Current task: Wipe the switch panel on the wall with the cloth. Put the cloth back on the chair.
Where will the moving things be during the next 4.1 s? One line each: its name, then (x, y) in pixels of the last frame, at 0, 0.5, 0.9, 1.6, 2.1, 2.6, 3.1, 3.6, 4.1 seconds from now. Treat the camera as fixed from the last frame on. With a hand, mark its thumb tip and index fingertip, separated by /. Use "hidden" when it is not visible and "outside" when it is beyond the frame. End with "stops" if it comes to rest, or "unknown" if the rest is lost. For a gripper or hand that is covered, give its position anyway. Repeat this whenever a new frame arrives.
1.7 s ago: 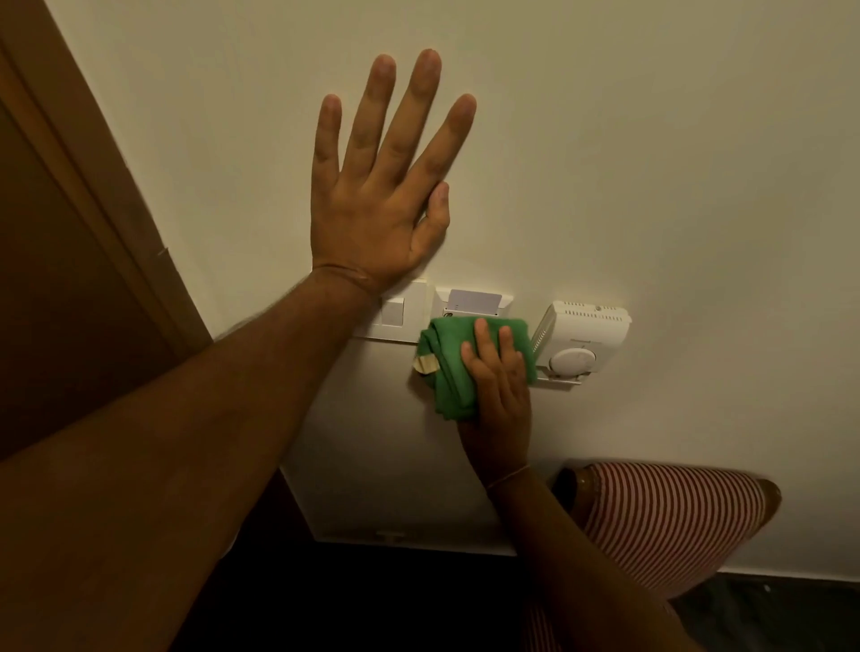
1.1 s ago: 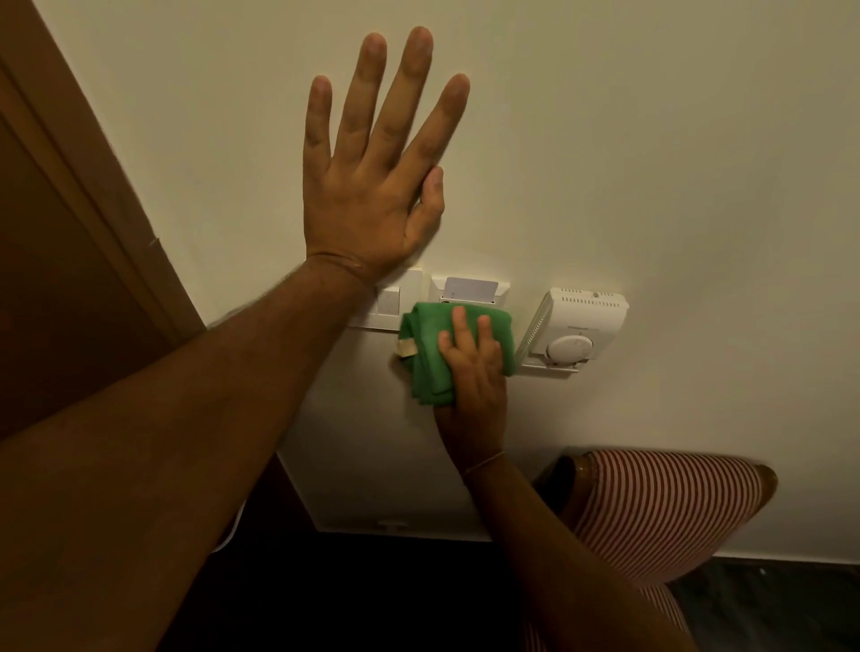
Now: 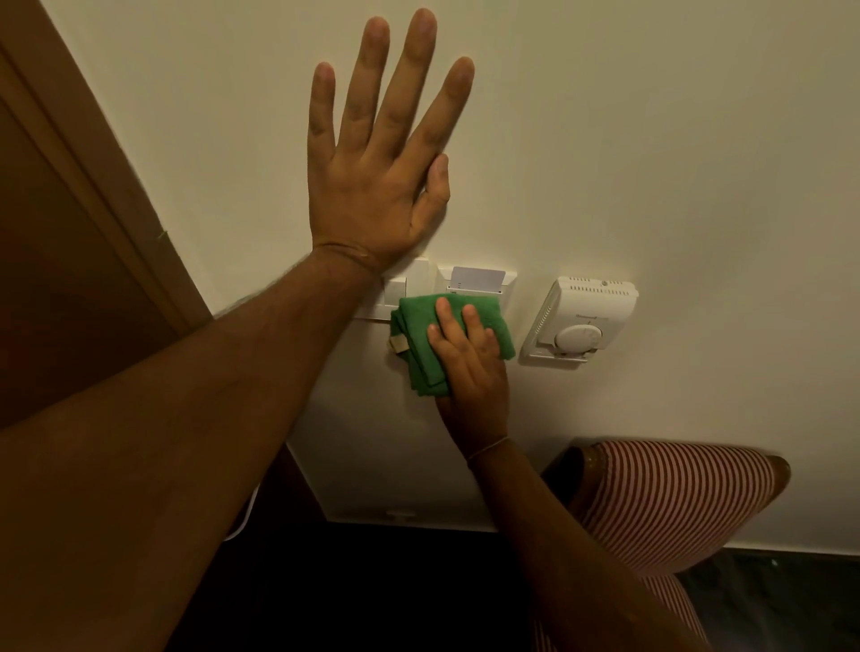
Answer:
green folded cloth: (449, 339) (457, 339) (444, 334) (479, 335) (449, 339) (461, 342) (501, 421) (581, 569) (588, 611)
left hand: (430, 146)/(434, 49) (432, 148)/(438, 56) (428, 149)/(436, 57) (427, 147)/(436, 55) (422, 144)/(425, 45) (426, 141)/(424, 47) (430, 153)/(425, 52) (499, 557)/(487, 505) (503, 632)/(488, 587)
right hand: (431, 349)/(439, 318) (436, 347)/(446, 317) (422, 343)/(432, 311) (450, 344)/(471, 317) (428, 353)/(438, 320) (439, 354)/(452, 327) (479, 445)/(495, 410) (572, 593)/(570, 553) (579, 632)/(591, 595)

